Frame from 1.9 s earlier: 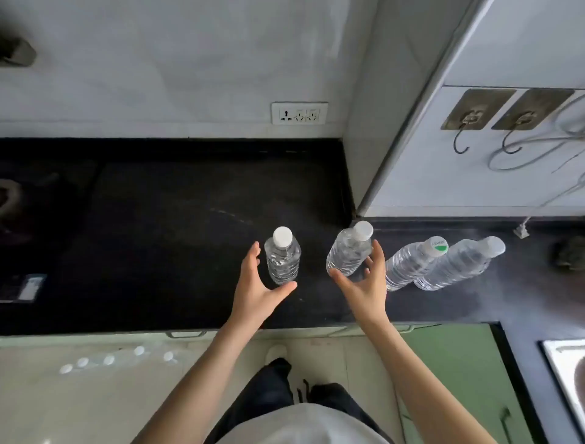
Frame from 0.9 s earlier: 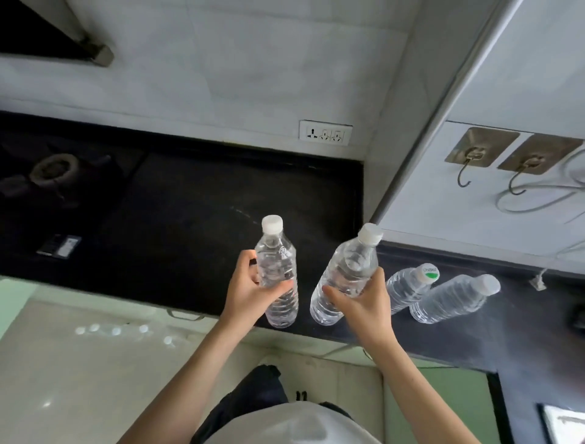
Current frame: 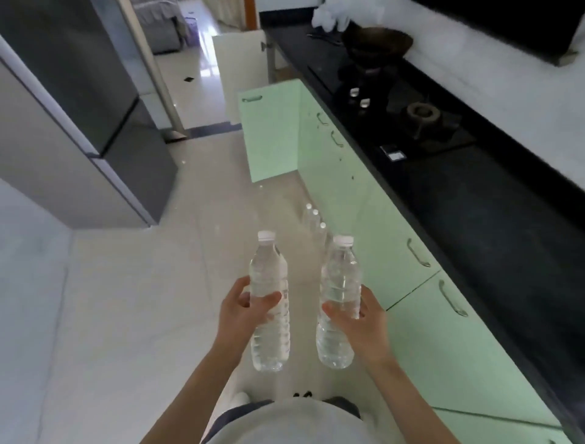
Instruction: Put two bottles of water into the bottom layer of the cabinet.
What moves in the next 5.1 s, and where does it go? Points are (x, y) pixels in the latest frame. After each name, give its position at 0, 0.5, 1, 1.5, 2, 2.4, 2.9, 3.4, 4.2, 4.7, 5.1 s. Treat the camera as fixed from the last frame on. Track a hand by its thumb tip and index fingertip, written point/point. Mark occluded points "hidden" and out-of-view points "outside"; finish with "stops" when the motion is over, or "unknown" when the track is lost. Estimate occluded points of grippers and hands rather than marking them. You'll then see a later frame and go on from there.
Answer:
clear water bottle with white cap: (269, 302) (61, 277) (114, 153) (128, 85) (145, 42) (181, 13) (217, 17) (237, 31) (276, 110) (292, 123) (292, 124)
clear water bottle with white cap: (339, 302) (153, 244) (170, 139) (169, 86) (180, 46) (213, 22) (237, 27) (250, 44) (281, 119) (294, 128) (295, 130)
left hand: (280, 297)/(268, 282) (71, 269)/(76, 278) (122, 151)/(118, 155) (136, 85)/(133, 88) (152, 42)/(151, 49) (188, 15)/(186, 19) (223, 22)/(224, 25) (242, 37)/(242, 38) (280, 112)/(280, 114) (295, 122)/(294, 125) (295, 124)/(293, 124)
right hand: (324, 307)/(338, 287) (143, 255)/(155, 245) (162, 144)/(171, 140) (160, 84)/(172, 91) (175, 49)/(181, 48) (208, 22)/(215, 25) (234, 29)/(237, 32) (248, 45)/(251, 49) (281, 118)/(283, 120) (294, 125)/(296, 130) (295, 126)/(296, 129)

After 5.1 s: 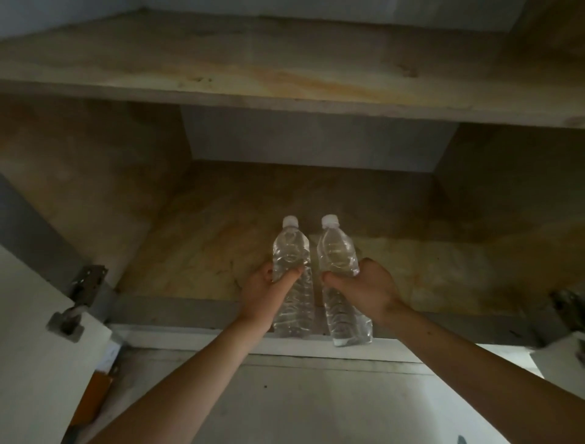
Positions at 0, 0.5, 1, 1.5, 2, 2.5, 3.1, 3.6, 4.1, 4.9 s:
clear water bottle with white cap: (292, 277) (295, 285) (303, 277) (306, 254) (308, 248) (330, 220) (330, 220) hidden hidden hidden
clear water bottle with white cap: (342, 282) (339, 287) (339, 281) (339, 258) (340, 253) (362, 235) (362, 235) hidden hidden hidden
left hand: (302, 268)/(299, 275) (295, 310)/(285, 275) (310, 328)/(299, 273) (316, 293)/(304, 250) (315, 288)/(301, 251) (310, 300)/(303, 287) unknown
right hand: (323, 272)/(331, 278) (335, 320)/(341, 288) (338, 326)/(341, 280) (340, 293)/(345, 253) (337, 290)/(346, 249) (372, 292)/(376, 265) unknown

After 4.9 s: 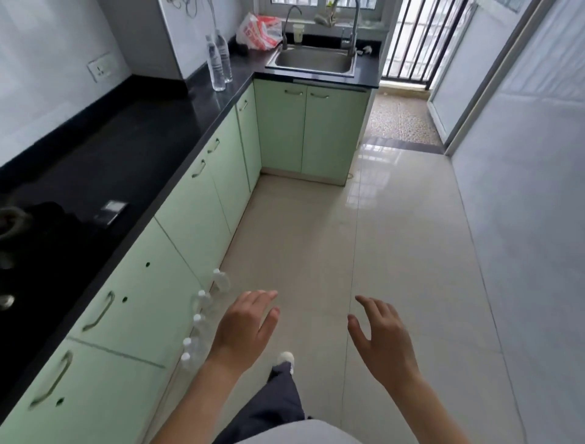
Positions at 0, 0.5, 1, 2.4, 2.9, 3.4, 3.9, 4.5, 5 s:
clear water bottle with green-and-white cap: (215, 65) (215, 65) (215, 65) (215, 65) (212, 69) (206, 47) (234, 61) (334, 102) (392, 150)
clear water bottle with white cap: (224, 59) (224, 59) (224, 59) (224, 59) (219, 56) (215, 34) (225, 52) (298, 98) (346, 145)
left hand: (275, 306)/(276, 298) (293, 153)/(291, 155) (277, 94)/(273, 102) (222, 64)/(204, 69) (222, 69)/(208, 73) (217, 50)/(211, 51) (238, 62)/(234, 65) (328, 103)/(335, 107) (381, 150)/(388, 153)
right hand: (352, 316)/(356, 303) (343, 161)/(346, 162) (314, 88)/(313, 93) (229, 57)/(221, 48) (224, 64)/(219, 59) (221, 44)/(215, 41) (234, 58)/(227, 58) (305, 99)/(298, 102) (351, 143)/(347, 148)

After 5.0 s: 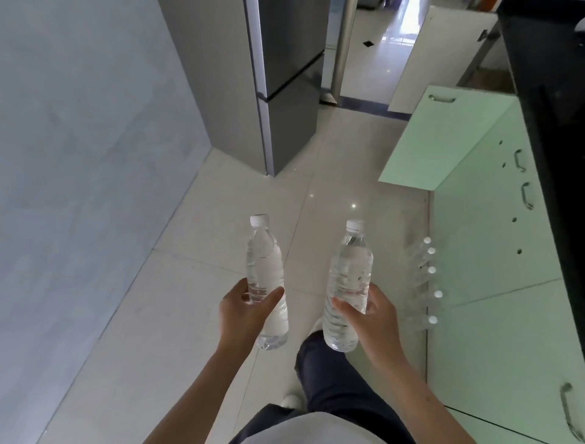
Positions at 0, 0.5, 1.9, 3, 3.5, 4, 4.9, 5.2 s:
clear water bottle with green-and-white cap: (266, 283) (297, 105) outside (454, 61) (443, 121) (454, 135) stops
clear water bottle with white cap: (348, 287) (365, 121) (458, 0) (460, 76) (441, 131) (454, 145) (455, 158) (455, 152)
left hand: (280, 293)/(269, 289) (308, 118)/(297, 113) outside (450, 66)/(448, 65) (442, 123)/(441, 123) (453, 133)/(452, 135) (459, 139)/(453, 140) (452, 138)/(456, 136)
right hand: (336, 303)/(343, 290) (356, 127)/(363, 122) outside (454, 74)/(457, 78) (438, 129)/(441, 131) (451, 139)/(454, 141) (457, 152)/(454, 153) (449, 149)/(456, 148)

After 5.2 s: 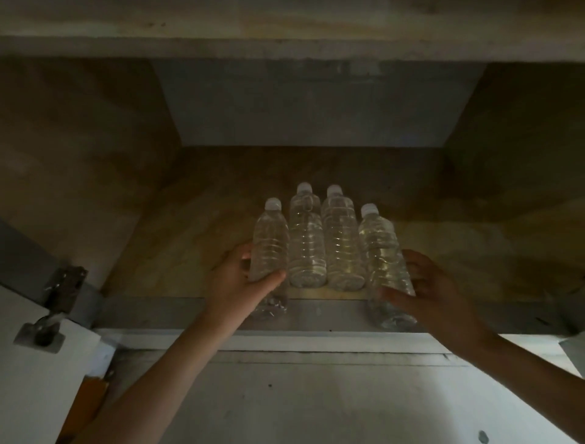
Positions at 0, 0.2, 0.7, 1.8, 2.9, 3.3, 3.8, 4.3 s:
clear water bottle with green-and-white cap: (269, 259) (268, 260) (269, 241) hidden hidden hidden hidden hidden
clear water bottle with white cap: (385, 266) (386, 266) (381, 248) hidden hidden hidden hidden hidden
left hand: (287, 275)/(277, 255) (285, 316)/(263, 259) (284, 291)/(263, 243) unknown
right hand: (377, 291)/(384, 261) (386, 323)/(393, 266) (380, 295)/(389, 250) unknown

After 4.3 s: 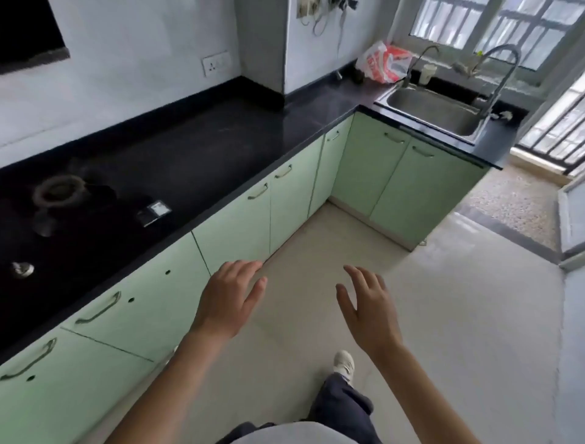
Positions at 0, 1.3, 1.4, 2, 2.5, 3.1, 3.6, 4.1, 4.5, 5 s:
clear water bottle with white cap: (220, 311) (220, 311) (220, 311) (220, 311) (224, 313) (251, 321) (241, 279) (306, 414) outside hidden
clear water bottle with white cap: (242, 297) (242, 297) (242, 297) (242, 297) (247, 298) (273, 299) (279, 236) (282, 308) outside outside
left hand: (261, 277)/(258, 267) (235, 316)/(222, 315) (234, 318)/(223, 317) (232, 312)/(211, 314) (233, 313)/(222, 315) (264, 325)/(252, 328) (259, 287)/(236, 292) (298, 396)/(297, 427) outside outside
right hand: (341, 283)/(345, 270) (255, 292)/(252, 286) (254, 296)/(251, 290) (248, 306)/(243, 289) (247, 310)/(247, 299) (277, 314)/(274, 302) (287, 260)/(276, 239) (294, 323)/(274, 303) outside outside

